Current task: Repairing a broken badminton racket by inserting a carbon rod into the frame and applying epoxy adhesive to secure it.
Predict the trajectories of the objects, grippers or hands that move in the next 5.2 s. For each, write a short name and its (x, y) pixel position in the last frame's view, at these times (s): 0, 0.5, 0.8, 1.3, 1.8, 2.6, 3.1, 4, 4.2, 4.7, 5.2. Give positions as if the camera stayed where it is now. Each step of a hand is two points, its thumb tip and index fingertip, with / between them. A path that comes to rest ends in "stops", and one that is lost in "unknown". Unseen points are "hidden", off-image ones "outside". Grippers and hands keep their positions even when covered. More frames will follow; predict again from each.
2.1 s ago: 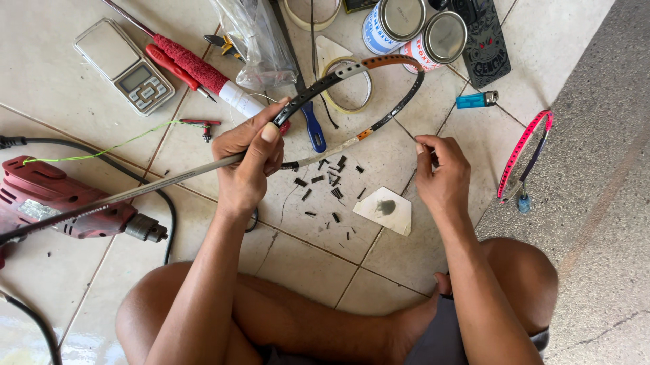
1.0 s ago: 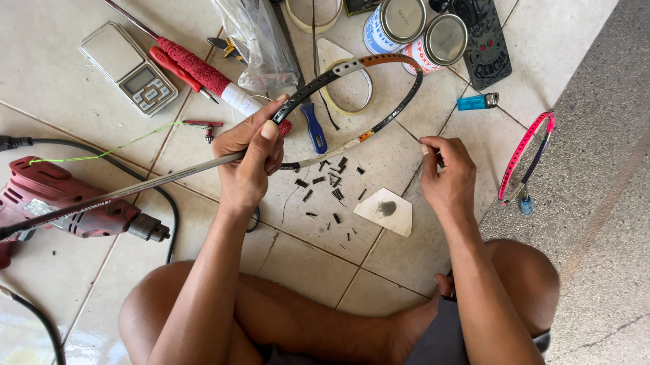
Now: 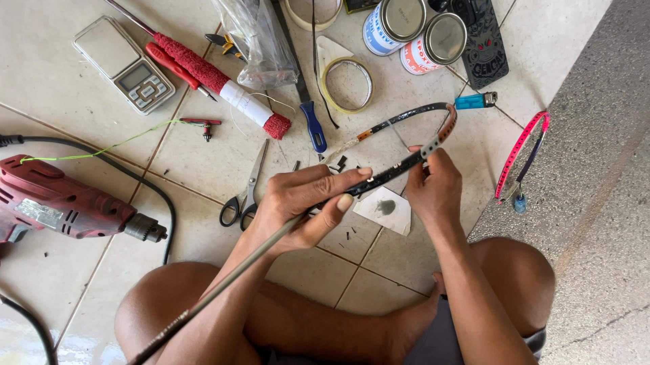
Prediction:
black, orange and white badminton racket: (382, 152) (390, 177) (390, 183) (392, 184) (388, 160) (349, 116) (340, 108) (344, 110) (337, 98) (306, 82) (307, 88)
thin metal awl tool: (410, 150) (396, 155) (401, 155) (395, 158) (411, 152) (412, 153) (423, 144) (425, 213) (401, 213) (390, 195) (376, 184)
left hand: (347, 196)/(370, 171) (372, 236)/(398, 220) (376, 245)/(403, 234) (377, 246)/(404, 234) (358, 208)/(384, 189) (287, 135)/(304, 111) (273, 122)/(286, 98) (273, 126)/(286, 101) (246, 120)/(261, 93) (198, 104)/(223, 73) (200, 100)/(223, 79)
right hand: (420, 154)/(412, 144) (401, 161)/(399, 154) (408, 162)/(402, 153) (401, 163)/(395, 154) (414, 157)/(411, 148) (416, 153)/(411, 145) (429, 145)/(423, 138) (429, 219)/(427, 211) (407, 217)/(404, 211) (394, 198)/(390, 192) (380, 186)/(374, 181)

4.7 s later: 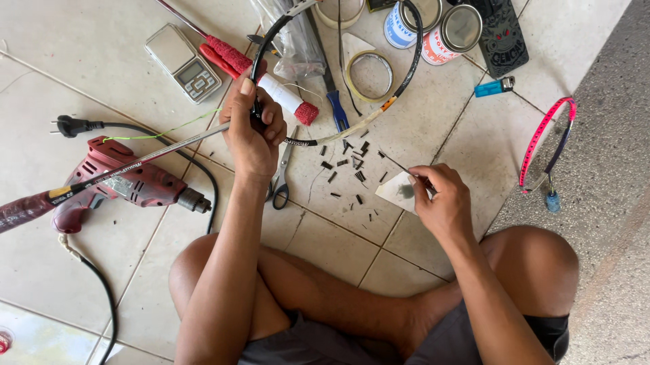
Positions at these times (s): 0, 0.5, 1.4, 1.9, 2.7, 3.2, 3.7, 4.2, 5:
black, orange and white badminton racket: (335, 66) (336, 70) (329, 76) (366, 120) (410, 115) (423, 134) (423, 130) (386, 111) (375, 104)
thin metal awl tool: (411, 174) (398, 166) (411, 170) (513, 157) (605, 131) (517, 161) (492, 149) (495, 142) (530, 132)
small black carbon piece: (381, 154) (381, 154) (379, 147) (468, 136) (631, 84) (476, 146) (460, 120) (460, 113) (545, 98)
left hand: (248, 84)/(267, 62) (249, 81)/(267, 65) (254, 84)/(260, 59) (318, 108)/(329, 85) (314, 158)/(336, 138) (378, 164)/(386, 141) (392, 168)/(396, 138) (340, 118)/(345, 93) (273, 91)/(293, 72)
right hand: (415, 178)/(411, 172) (402, 168)/(396, 163) (412, 175)/(410, 169) (520, 168)/(513, 158) (597, 139)/(606, 134) (523, 160)/(518, 160) (500, 152)/(495, 145) (500, 145)/(495, 137) (496, 148)/(492, 138)

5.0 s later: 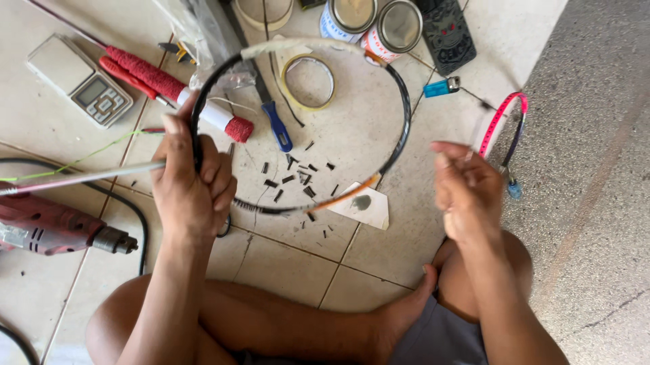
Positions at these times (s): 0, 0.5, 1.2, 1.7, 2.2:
black, orange and white badminton racket: (301, 124) (319, 161) (307, 172) (285, 211) (274, 250)
thin metal awl tool: (473, 142) (483, 193) (472, 228) (449, 216) (456, 241)
small black carbon piece: (485, 104) (526, 156) (509, 206) (475, 194) (479, 223)
left hand: (167, 122)/(197, 93) (154, 145)/(194, 117) (140, 125)/(195, 114) (148, 182)/(162, 141) (141, 187)/(137, 134)
right hand: (440, 161)/(436, 149) (435, 201)/(424, 192) (414, 245)/(408, 233) (403, 235)/(401, 215) (398, 259)/(401, 236)

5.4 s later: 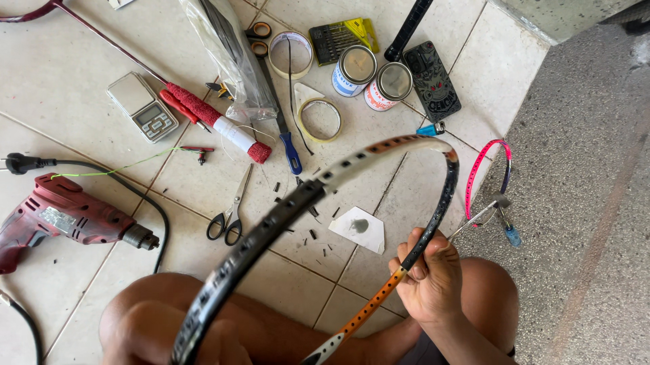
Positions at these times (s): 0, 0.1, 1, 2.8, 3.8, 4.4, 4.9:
black, orange and white badminton racket: (315, 264) (313, 254) (554, 311) outside outside outside outside
thin metal awl tool: (462, 227) (463, 223) outside hidden outside outside outside
small black carbon piece: (502, 203) (500, 199) outside hidden hidden outside outside
right hand: (433, 241)/(416, 244) (434, 243)/(414, 240) outside outside outside outside outside

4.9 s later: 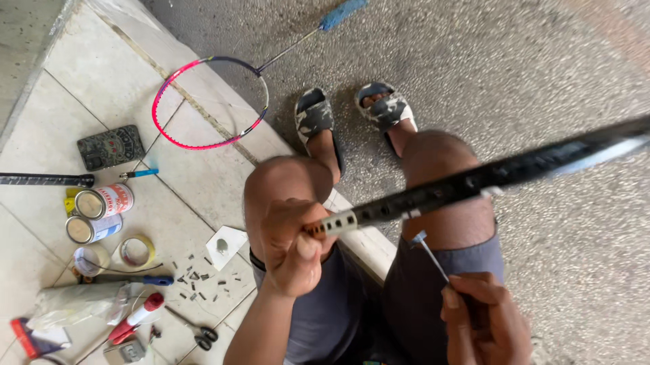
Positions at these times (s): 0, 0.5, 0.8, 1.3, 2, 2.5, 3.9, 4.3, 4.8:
black, orange and white badminton racket: (467, 191) (451, 164) (425, 114) (380, 104) (372, 109) (407, 119) (403, 118) (374, 103) (343, 83)
thin metal awl tool: (446, 278) (459, 276) (458, 277) (490, 279) (470, 273) (460, 269) (451, 278) (449, 273) (526, 126)
small black carbon piece: (418, 238) (446, 243) (445, 246) (510, 242) (476, 236) (455, 235) (438, 243) (436, 241) (577, 18)
left hand: (311, 237)/(319, 249) (294, 222)/(289, 233) (283, 192)/(290, 218) (267, 138)/(286, 179) (267, 127)/(285, 165) (290, 194)/(303, 222) (268, 207)/(281, 236) (254, 164)/(277, 200) (207, 86)/(230, 134)
right hand: (452, 290)/(452, 286) (462, 285)/(465, 277) (461, 289)/(464, 281) (480, 299)/(492, 284) (469, 285)/(476, 276) (461, 283)/(468, 276) (453, 292)/(461, 278) (451, 290)/(460, 274) (495, 123)/(479, 97)

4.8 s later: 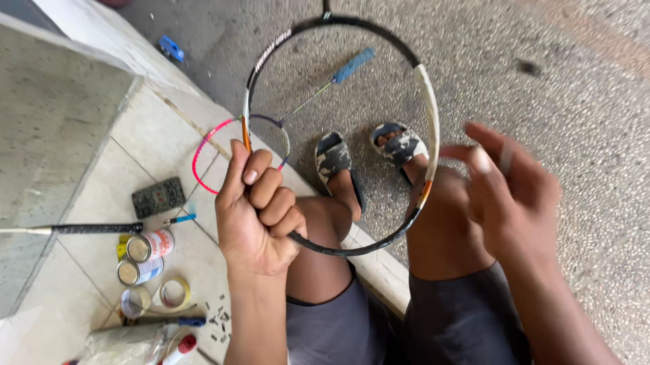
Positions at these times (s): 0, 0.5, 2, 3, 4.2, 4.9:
black, orange and white badminton racket: (340, 136) (330, 127) (298, 139) (386, 150) (456, 239) (455, 243)
thin metal awl tool: (506, 157) (467, 60) (409, 56) (580, 216) (415, 309) (406, 305)
small black carbon piece: (528, 68) outside outside hidden (388, 277) (380, 273)
left hand: (233, 148)/(250, 183) (227, 143)/(224, 156) (209, 160)/(204, 164) (272, 243)/(301, 212) (324, 307)/(335, 315) (318, 306)/(331, 316)
right hand: (476, 157)/(463, 135) (423, 71)/(410, 51) (376, 70)/(368, 63) (569, 240)/(553, 240) (431, 319)/(433, 338) unknown

